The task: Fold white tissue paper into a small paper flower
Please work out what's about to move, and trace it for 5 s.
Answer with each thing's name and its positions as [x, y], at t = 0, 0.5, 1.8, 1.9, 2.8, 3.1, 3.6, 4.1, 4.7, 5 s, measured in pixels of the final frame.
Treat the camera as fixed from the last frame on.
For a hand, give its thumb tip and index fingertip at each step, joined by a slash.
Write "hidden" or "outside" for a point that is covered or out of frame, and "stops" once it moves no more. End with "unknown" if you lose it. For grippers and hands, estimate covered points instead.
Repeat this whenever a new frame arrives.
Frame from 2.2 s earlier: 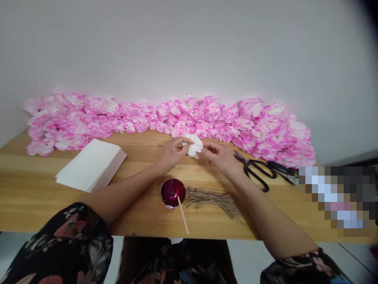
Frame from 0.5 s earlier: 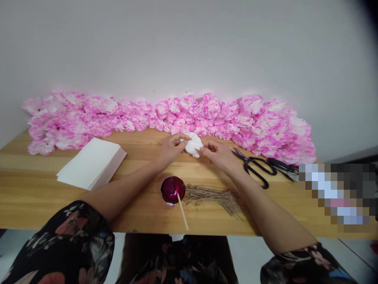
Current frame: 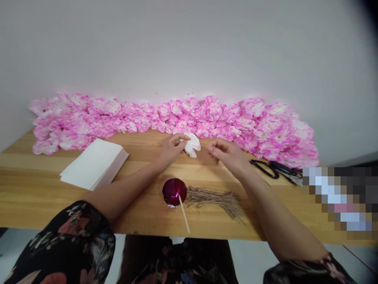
white tissue paper flower: [193, 145] [198, 147] [200, 148] [201, 148] [198, 146] stops
left hand: [189, 141]/[189, 141] [194, 154]/[199, 154] [196, 157]/[201, 158] [196, 157]/[201, 157] [192, 153]/[198, 152] [191, 151]/[197, 150] [191, 148]/[196, 148] [193, 149]/[196, 148] [193, 149]/[194, 147] [196, 150]/[195, 152]

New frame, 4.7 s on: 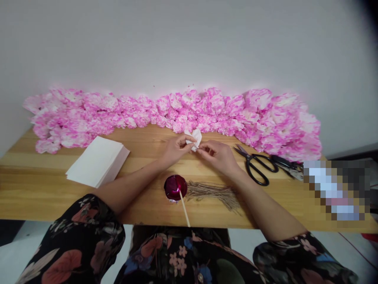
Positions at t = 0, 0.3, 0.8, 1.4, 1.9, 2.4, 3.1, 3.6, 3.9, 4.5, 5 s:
right hand: [198, 149]/[197, 152] [199, 149]/[199, 152] [199, 149]/[198, 152] [200, 149]/[198, 151] [213, 155]/[202, 150] [226, 144]/[231, 163] [205, 145]/[201, 143] [206, 144]/[206, 148] [204, 146]/[202, 148] [201, 148]/[198, 149] unknown

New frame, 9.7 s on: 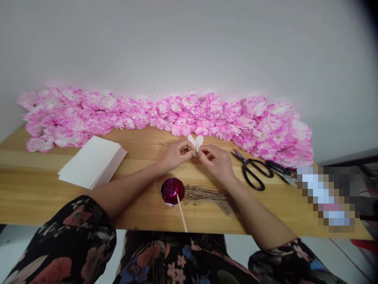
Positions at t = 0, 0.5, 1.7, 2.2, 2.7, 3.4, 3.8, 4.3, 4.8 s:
right hand: [199, 152]/[196, 152] [199, 152]/[195, 154] [199, 152]/[196, 154] [199, 150]/[198, 152] [205, 145]/[204, 150] [199, 150]/[194, 149] [198, 150]/[195, 149] [202, 145]/[201, 147] [198, 150]/[194, 149]

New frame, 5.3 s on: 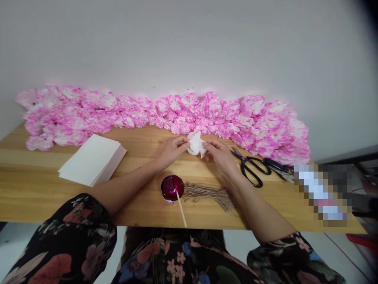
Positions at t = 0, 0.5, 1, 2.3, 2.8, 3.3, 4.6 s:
left hand: [191, 144]/[190, 147] [195, 147]/[193, 151] [192, 144]/[192, 149] [194, 146]/[192, 149] [191, 141]/[191, 143] [189, 141]/[190, 139] [186, 143]/[188, 142]
right hand: [202, 143]/[201, 146] [198, 148]/[194, 147] [203, 143]/[202, 143] [208, 137]/[207, 142] [207, 143]/[203, 142] [211, 178]/[215, 189] [199, 145]/[198, 149]

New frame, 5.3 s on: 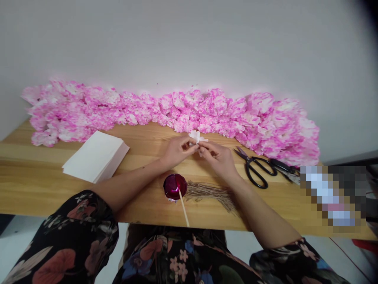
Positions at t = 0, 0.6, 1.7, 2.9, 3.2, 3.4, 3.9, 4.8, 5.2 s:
white tissue paper flower: [197, 139] [199, 140] [201, 138] [200, 142] [199, 140] [197, 143] [206, 139] [201, 149] [200, 144]
left hand: [197, 146]/[198, 147] [197, 147]/[197, 150] [201, 149]/[196, 145] [197, 145]/[198, 146] [196, 145]/[194, 145] [192, 139]/[190, 141] [190, 134]/[189, 129] [201, 152]/[200, 148] [199, 147]/[198, 142]
right hand: [201, 149]/[195, 144] [202, 148]/[196, 145] [202, 145]/[209, 149] [201, 145]/[205, 147] [199, 148]/[200, 152] [200, 148]/[201, 149] [213, 141]/[211, 140] [207, 143]/[205, 137] [223, 134]/[220, 127]

